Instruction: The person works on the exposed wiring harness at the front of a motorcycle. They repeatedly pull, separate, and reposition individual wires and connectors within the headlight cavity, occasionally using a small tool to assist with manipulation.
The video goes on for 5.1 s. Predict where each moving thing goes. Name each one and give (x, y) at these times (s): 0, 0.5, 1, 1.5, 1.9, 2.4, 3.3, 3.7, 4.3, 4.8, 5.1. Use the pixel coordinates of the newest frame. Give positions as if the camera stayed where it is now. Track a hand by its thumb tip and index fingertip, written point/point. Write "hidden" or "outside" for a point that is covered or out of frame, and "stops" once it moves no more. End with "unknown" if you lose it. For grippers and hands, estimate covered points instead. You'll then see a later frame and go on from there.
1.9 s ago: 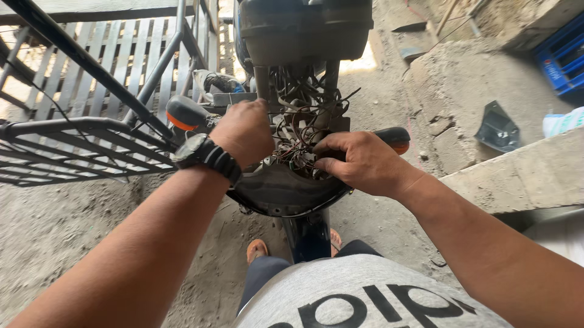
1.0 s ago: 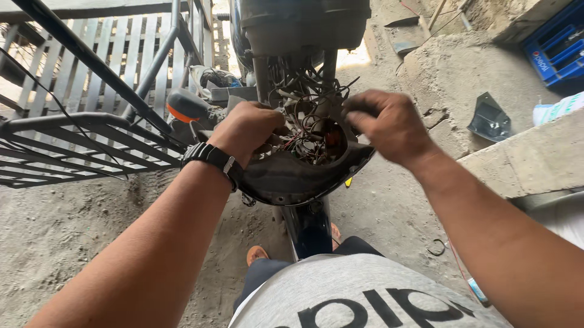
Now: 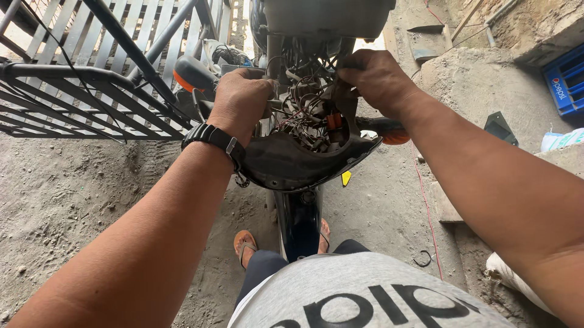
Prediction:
tangled wiring harness with connectors: (304, 114) (309, 110) (311, 85) (309, 84) (320, 82) (319, 111) (316, 90) (319, 88) (311, 99) (316, 95) (320, 114)
black headlight housing: (290, 164) (292, 162) (320, 164) (320, 164) (304, 164) (312, 158) (278, 146) (268, 148) (279, 146) (277, 146) (308, 159)
left hand: (272, 82)/(273, 84) (273, 91)/(268, 64) (341, 122)/(358, 99) (333, 126)/(352, 93) (332, 132)/(334, 99) (309, 102)/(303, 85) (339, 135)/(351, 115) (333, 131)/(336, 106) (354, 140)/(357, 117) (344, 142)/(342, 132) (292, 92)/(284, 69)
right hand: (340, 71)/(337, 67) (337, 59)/(332, 67) (339, 61)/(334, 63) (341, 63)/(335, 60) (349, 67)/(344, 65) (354, 78)/(348, 79) (367, 92)/(364, 92) (367, 88)/(365, 89) (364, 95)/(364, 90) (360, 108)/(359, 102) (359, 119)/(356, 112)

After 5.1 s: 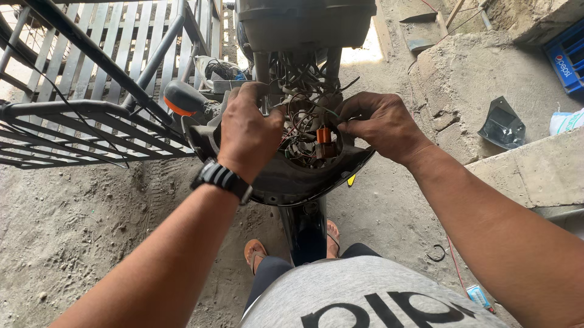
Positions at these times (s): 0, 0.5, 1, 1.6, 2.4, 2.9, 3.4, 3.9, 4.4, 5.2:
tangled wiring harness with connectors: (303, 128) (302, 128) (302, 106) (301, 104) (298, 122) (302, 121) (299, 122) stops
black headlight housing: (283, 182) (282, 180) (300, 185) (305, 183) (282, 179) (284, 177) (281, 179) (278, 181) (278, 181) (282, 179)
left hand: (273, 109)/(263, 86) (271, 109)/(255, 96) (337, 149)/(315, 142) (330, 145)/(314, 143) (298, 86)/(275, 87) (291, 75)/(268, 77) (273, 75)/(261, 90) (251, 76)/(257, 73) (261, 61)/(265, 76) (267, 57)/(287, 64)
right hand: (343, 128)/(338, 121) (342, 122)/(339, 117) (343, 99)/(341, 94) (341, 103)/(340, 98) (338, 100)/(340, 89) (335, 110)/(333, 103) (329, 120)/(325, 111) (331, 124)/(327, 114) (332, 129)/(330, 119) (296, 111)/(296, 71)

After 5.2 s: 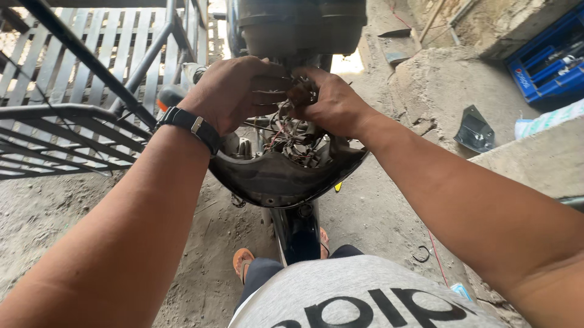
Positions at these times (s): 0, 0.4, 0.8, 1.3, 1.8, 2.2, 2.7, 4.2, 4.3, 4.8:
tangled wiring harness with connectors: (292, 126) (285, 127) (289, 125) (290, 130) (287, 129) (285, 129) (278, 127) (297, 125) (295, 102) (294, 131)
left hand: (263, 63)/(282, 70) (251, 88)/(254, 92) (268, 96)/(266, 104) (222, 91)/(218, 92) (240, 96)/(245, 104) (246, 102)/(248, 98) (232, 99)/(222, 101) (303, 120)/(274, 110) (323, 141)/(291, 123) (289, 104)/(285, 110)
right hand: (290, 114)/(289, 77) (300, 112)/(302, 97) (311, 117)/(315, 94) (300, 116)/(304, 101) (300, 147)/(298, 128) (300, 140)/(301, 132) (283, 152)/(279, 127) (317, 95)/(316, 93) (317, 95)/(317, 93) (327, 96)/(325, 92)

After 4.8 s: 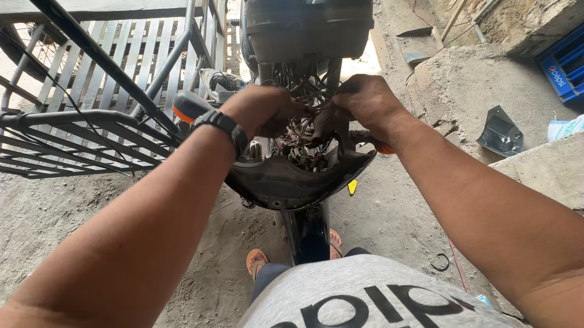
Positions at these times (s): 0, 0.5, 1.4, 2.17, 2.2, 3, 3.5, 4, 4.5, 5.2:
tangled wiring harness with connectors: (301, 132) (299, 130) (304, 130) (300, 115) (301, 114) (304, 104) (298, 124) (299, 119) (302, 118) (300, 127)
black headlight housing: (283, 184) (279, 184) (280, 185) (293, 192) (293, 192) (303, 184) (281, 179) (279, 175) (280, 173) (279, 180)
left hand: (296, 105)/(293, 112) (285, 75)/(289, 90) (299, 130)/(283, 122) (313, 146)/(297, 140) (315, 146)/(297, 141) (330, 126)/(316, 112) (263, 93)/(264, 90) (266, 91)/(265, 103) (276, 89)/(276, 90) (285, 108)/(278, 104)
right hand: (334, 97)/(332, 94) (332, 104)/(331, 104) (339, 110)/(339, 108) (347, 105)/(343, 97) (346, 107)/(342, 98) (347, 140)/(330, 112) (341, 127)/(340, 113) (336, 131)/(336, 113) (343, 132)/(345, 113) (345, 100)/(338, 104)

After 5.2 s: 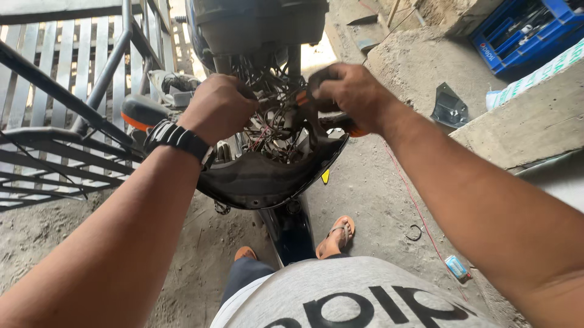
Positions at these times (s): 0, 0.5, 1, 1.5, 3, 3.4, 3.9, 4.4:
left hand: (255, 105)/(247, 101) (239, 133)/(239, 134) (252, 142)/(249, 136) (263, 110)/(251, 125) (258, 118)/(256, 112) (258, 106)/(249, 103) (242, 100)/(240, 101) (255, 103)/(251, 111)
right hand: (316, 89)/(309, 95) (308, 80)/(299, 86) (298, 71)/(294, 71) (307, 90)/(303, 84) (307, 84)/(309, 78) (305, 70)/(302, 70) (308, 104)/(305, 101) (288, 133)/(284, 114)

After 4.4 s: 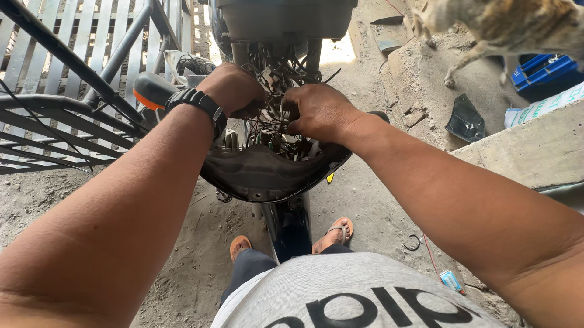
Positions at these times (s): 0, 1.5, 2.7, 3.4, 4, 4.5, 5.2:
tangled wiring harness with connectors: (274, 114) (280, 120) (276, 121) (275, 115) (283, 120) (277, 119) (271, 126)
left hand: (262, 95)/(258, 103) (256, 135)/(251, 136) (206, 105)/(205, 113) (165, 78)/(163, 72) (178, 70)/(171, 79) (183, 82)/(183, 82) (174, 89)/(177, 83)
right hand: (292, 129)/(291, 110) (306, 113)/(297, 111) (300, 116)/(296, 106) (300, 110)/(296, 102) (334, 103)/(338, 100) (308, 115)/(306, 107) (292, 127)/(290, 115)

